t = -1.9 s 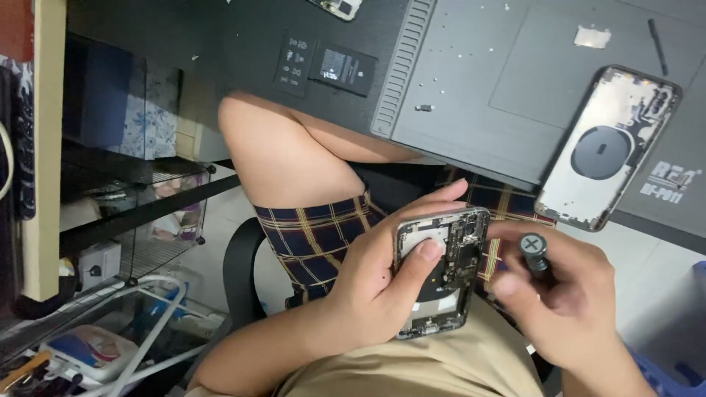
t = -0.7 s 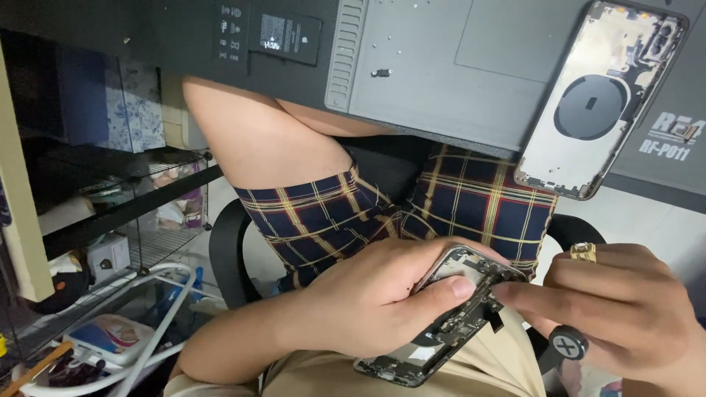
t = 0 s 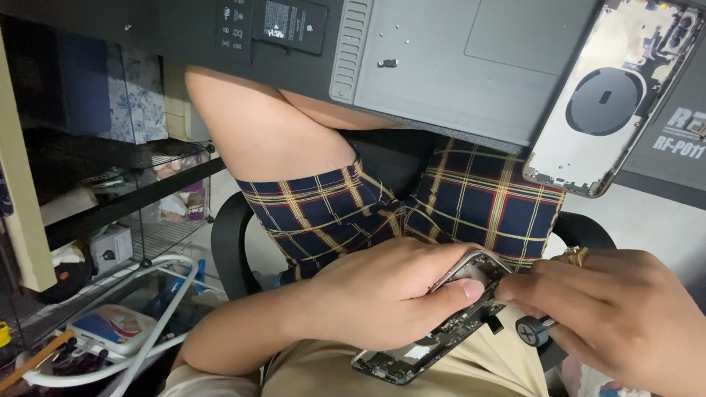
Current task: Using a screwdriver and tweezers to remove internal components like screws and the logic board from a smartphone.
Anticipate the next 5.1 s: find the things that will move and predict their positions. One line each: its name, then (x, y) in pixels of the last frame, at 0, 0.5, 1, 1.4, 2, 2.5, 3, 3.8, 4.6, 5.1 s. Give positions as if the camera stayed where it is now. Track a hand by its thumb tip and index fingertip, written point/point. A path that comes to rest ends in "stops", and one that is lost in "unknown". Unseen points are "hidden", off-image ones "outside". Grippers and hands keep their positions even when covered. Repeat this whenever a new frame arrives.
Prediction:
open smartphone housing with logic board: (436, 318) (436, 314) (441, 304) (446, 290) (446, 259) (455, 231) (478, 209) (400, 206) (432, 210) (452, 186)
blue screwdriver with cross-marked cap: (536, 330) (544, 325) (560, 344) (574, 338) (528, 284) (539, 256) (558, 239) outside hidden hidden
left hand: (478, 284)/(436, 294) (482, 282)/(433, 287) (477, 262)/(441, 278) (473, 241)/(459, 260) (445, 192)/(465, 184) (433, 203)/(464, 166) (443, 242)/(457, 220) (380, 198)/(395, 174) (415, 194)/(420, 204) (444, 169)/(455, 177)
right hand: (536, 289)/(508, 293) (559, 282)/(509, 285) (531, 297)/(500, 271) (552, 285)/(520, 255) (494, 273)/(487, 272) (494, 243)/(488, 253) (515, 227)/(502, 227) outside outside unknown

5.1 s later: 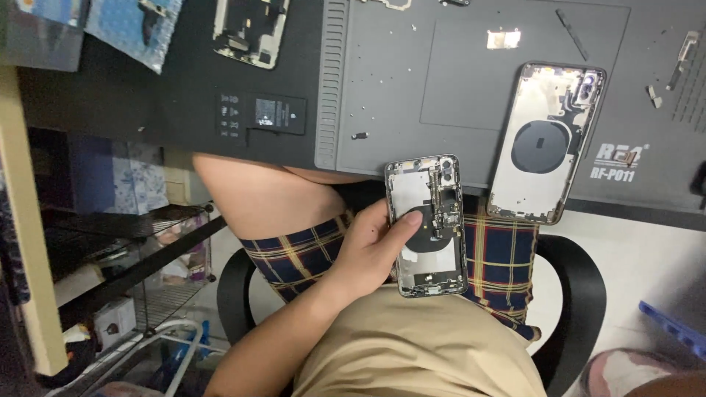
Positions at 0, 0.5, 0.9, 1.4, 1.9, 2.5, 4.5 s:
gray metal screwdriver: hidden hidden (536, 195) (522, 191) (514, 195) hidden (540, 80)
left hand: (416, 212)/(428, 217) (414, 206)/(402, 230) (418, 207)/(405, 231) (418, 207)/(403, 231) (417, 207)/(410, 229) (412, 205)/(421, 216) (419, 211)/(418, 232)

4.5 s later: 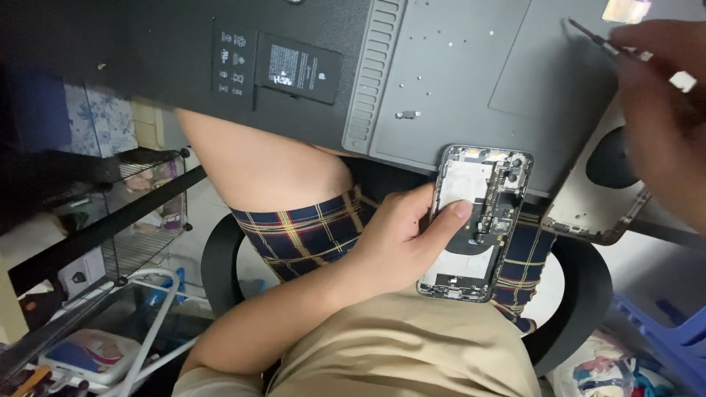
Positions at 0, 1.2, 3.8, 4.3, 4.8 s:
open smartphone housing with logic board: (474, 223) (462, 295) (468, 285) (396, 254) (415, 267)
gray metal screwdriver: (640, 60) hidden hidden hidden outside
left hand: (464, 207)/(454, 227) (461, 282)/(411, 295) (453, 267)/(412, 287) (390, 242)/(391, 189) (412, 253)/(408, 201)
right hand: (625, 64)/(617, 38) (554, 256)/(519, 232) outside outside outside

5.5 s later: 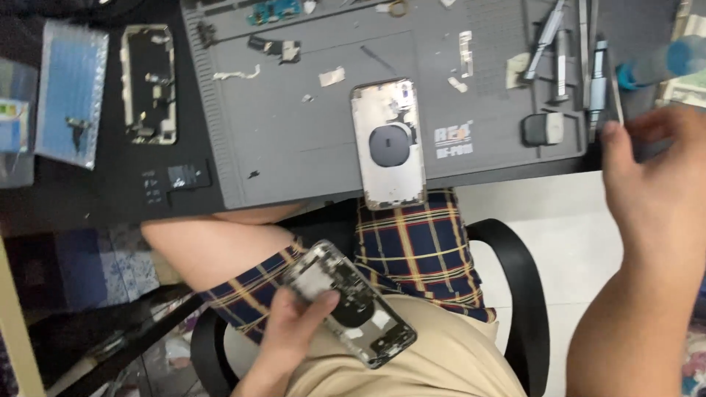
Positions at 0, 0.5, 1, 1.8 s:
open smartphone housing with logic board: (349, 304) (346, 327) (326, 281) (371, 294)
metal tweezers: (617, 101) (592, 207) (570, 307) (456, 253)
left hand: (335, 293)/(335, 279) (324, 313)/(321, 277) (301, 301)/(277, 269) (300, 356)/(254, 333)

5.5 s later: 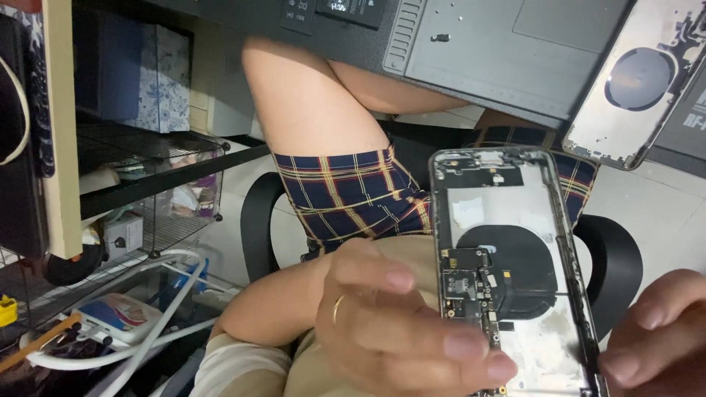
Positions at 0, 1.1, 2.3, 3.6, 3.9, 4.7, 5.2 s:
open smartphone housing with logic board: (513, 281) (508, 271) (504, 273) (502, 266) stops
left hand: (502, 352)/(502, 372) (432, 332)/(462, 375) (424, 326)/(496, 379) (451, 320)/(498, 359) (474, 326)/(500, 354) (478, 331)/(500, 351) (482, 333)/(496, 344)

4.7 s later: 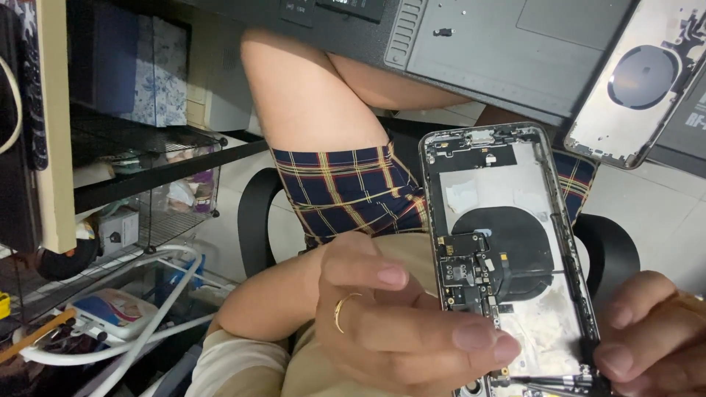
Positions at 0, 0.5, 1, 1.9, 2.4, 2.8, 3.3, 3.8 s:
open smartphone housing with logic board: (507, 262) (508, 263) (510, 264) (514, 266) (513, 262) (520, 268) (473, 338) (477, 212)
metal tweezers: (574, 384) (575, 385) (577, 385) (575, 395) (569, 337) (564, 295) (559, 247) (605, 236)
left hand: (484, 327)/(507, 347) (487, 329)/(502, 340) (477, 326)/(507, 348) (465, 388)/(504, 369) (487, 389)/(511, 368) (505, 358)/(519, 346) (444, 381)/(452, 391) (496, 229)/(478, 100)
right hand: (635, 392)/(644, 387) (616, 388)/(639, 394) (627, 389)/(636, 388) outside/(616, 388) unknown

